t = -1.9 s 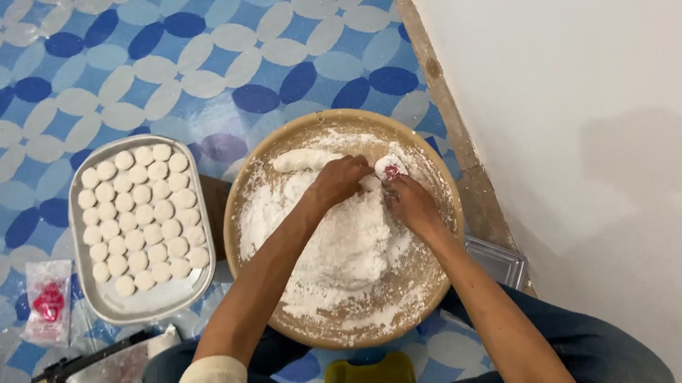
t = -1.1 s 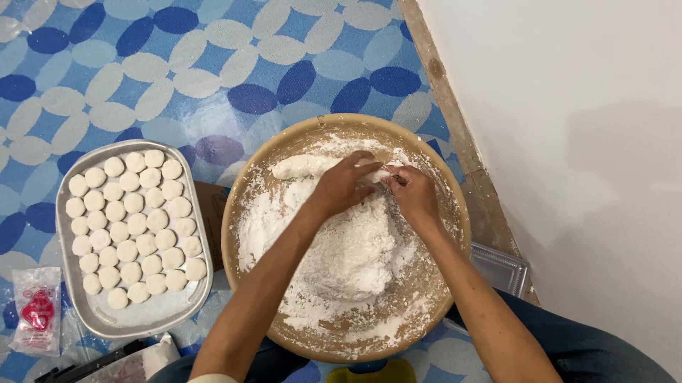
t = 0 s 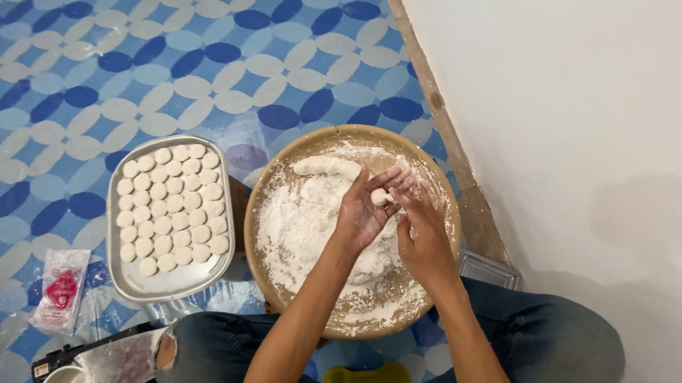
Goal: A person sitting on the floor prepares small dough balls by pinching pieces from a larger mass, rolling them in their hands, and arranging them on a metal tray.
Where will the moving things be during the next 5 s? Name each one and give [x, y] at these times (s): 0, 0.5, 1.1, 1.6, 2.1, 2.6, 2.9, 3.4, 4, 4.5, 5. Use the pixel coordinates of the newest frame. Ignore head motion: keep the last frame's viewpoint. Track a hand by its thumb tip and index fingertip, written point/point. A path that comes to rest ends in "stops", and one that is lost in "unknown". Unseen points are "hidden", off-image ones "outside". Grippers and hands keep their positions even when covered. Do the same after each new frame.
small white dough ball: [379, 197] [365, 229] [354, 242] [365, 264] [379, 290] [373, 283] [370, 278] hidden hidden [399, 243] [375, 232]
left hand: [360, 164]/[397, 168] [360, 205]/[383, 192] [320, 203]/[370, 224] [294, 226]/[382, 194] [310, 233]/[393, 209] [312, 244]/[384, 208] [294, 233]/[373, 205] [310, 233]/[394, 225] [278, 224]/[347, 199] [378, 241]/[388, 226] [365, 229]/[374, 228]
right hand: [403, 220]/[391, 189] [387, 241]/[372, 214] [371, 273]/[401, 214] [369, 278]/[372, 187] [365, 312]/[355, 221] [288, 349]/[336, 230] [351, 303]/[356, 203] [327, 270]/[343, 187] [303, 332]/[290, 265] [419, 206]/[405, 174] [366, 270]/[377, 218]

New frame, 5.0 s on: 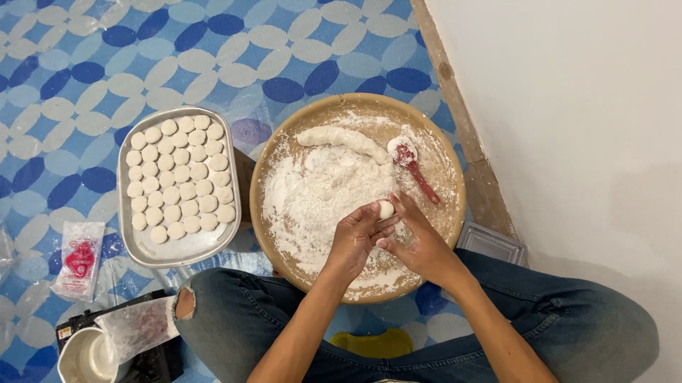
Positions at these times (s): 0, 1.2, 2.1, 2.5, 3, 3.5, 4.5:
small white dough ball: [385, 210] hidden [425, 231] [415, 231] [405, 231] [398, 238] hidden
left hand: [374, 207]/[383, 206] [384, 218]/[382, 211] [379, 216]/[376, 207] [378, 218]/[376, 209] [387, 222]/[383, 214] [389, 239]/[393, 225] [391, 265]/[397, 241]
right hand: [376, 246]/[387, 195] [420, 255]/[402, 218] [383, 270]/[393, 242] [410, 227]/[424, 207] [404, 243]/[417, 219] [398, 251]/[401, 238] [430, 252]/[426, 229]

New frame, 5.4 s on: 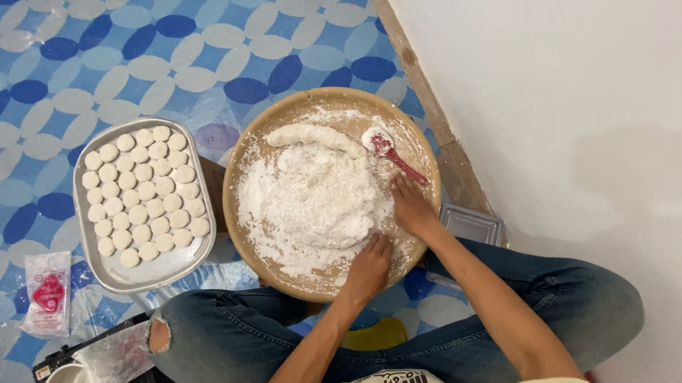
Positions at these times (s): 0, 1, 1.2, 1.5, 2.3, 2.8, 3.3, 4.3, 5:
small white dough ball: hidden [379, 236] [383, 218] [390, 193] [388, 196] [390, 228] [393, 232] hidden hidden
left hand: [387, 262]/[390, 243] [369, 243]/[375, 225] [382, 260]/[389, 238] [415, 264]/[400, 226] [368, 300]/[342, 259] [337, 247]/[285, 236] [332, 248]/[282, 236] [351, 259]/[297, 244] [354, 267]/[308, 252]
right hand: [401, 202]/[391, 181] [380, 279]/[375, 255] [391, 249]/[389, 234] [414, 223]/[405, 202] [397, 213]/[391, 191] [398, 220]/[396, 200] [399, 225]/[396, 202] [393, 249]/[390, 223] [394, 252]/[390, 229]

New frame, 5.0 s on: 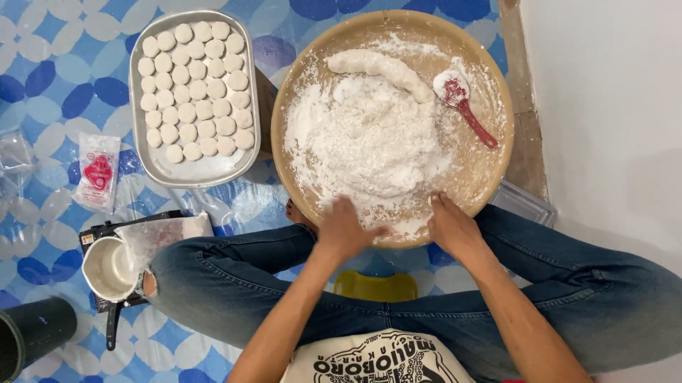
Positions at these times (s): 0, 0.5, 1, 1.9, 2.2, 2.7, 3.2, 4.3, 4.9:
small white dough ball: hidden [418, 213] [421, 205] [414, 221] [412, 227] hidden hidden hidden [406, 217]
left hand: [391, 225]/[346, 198] [398, 245]/[398, 229] [415, 272]/[402, 237] [434, 273]/[426, 231] [421, 268]/[410, 228] [430, 247]/[416, 214] [404, 234]/[403, 202] [389, 224]/[387, 216] [400, 214]/[404, 209]
right hand: [433, 219]/[435, 194] [433, 215]/[426, 196] [430, 219]/[422, 205] [427, 228]/[412, 215] [424, 233]/[413, 219] [436, 229]/[434, 210] [428, 208]/[427, 186] [405, 228]/[398, 218] [400, 223]/[405, 210]

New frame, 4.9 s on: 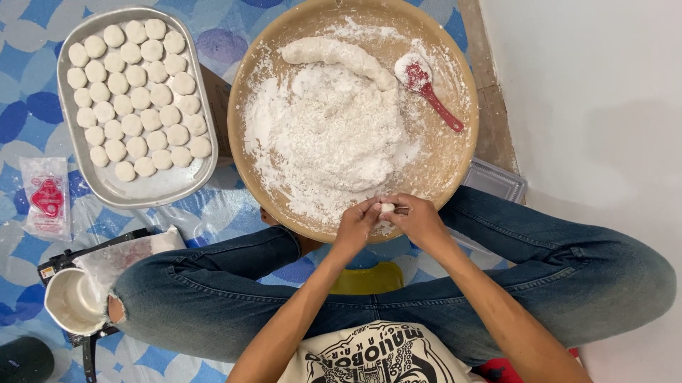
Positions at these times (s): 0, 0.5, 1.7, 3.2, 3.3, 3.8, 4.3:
small white dough ball: [387, 209] [378, 211] [361, 185] [350, 180] [341, 182] [341, 195] [338, 205]
left hand: [380, 207]/[384, 200] [389, 211]/[385, 213] [368, 189]/[363, 178] [358, 182]/[355, 179] [353, 180]/[348, 174] [337, 172]/[352, 170] [321, 164]/[345, 177]
right hand: [381, 216]/[385, 201] [376, 223]/[370, 210] [375, 194]/[375, 185] [395, 179]/[396, 168] [407, 166]/[409, 156] [409, 165]/[401, 145] [377, 182]/[388, 153]

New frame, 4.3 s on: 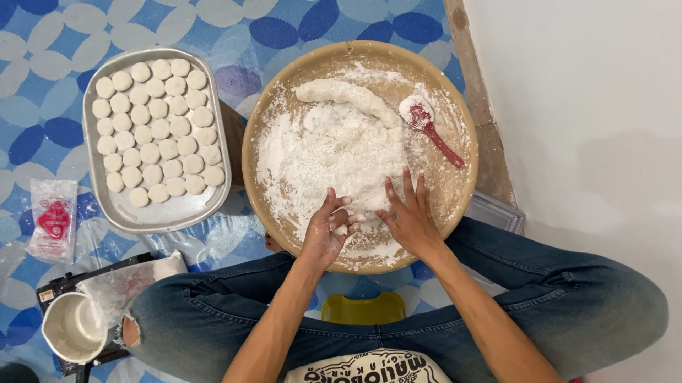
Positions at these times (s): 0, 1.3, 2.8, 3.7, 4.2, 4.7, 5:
small white dough ball: [340, 229] hidden hidden [353, 232] [362, 230] [358, 225] [358, 221]
left hand: [325, 190]/[347, 202] [367, 221]/[362, 210] [330, 254]/[335, 224] [355, 233]/[354, 227] [362, 231]/[364, 227] [368, 226]/[365, 222] [355, 204]/[360, 213]
right hand: [376, 208]/[387, 181] [418, 217]/[415, 214] [356, 262]/[345, 243] [358, 252]/[353, 221] [360, 243]/[356, 213] [355, 246]/[354, 206] [357, 232]/[351, 201]

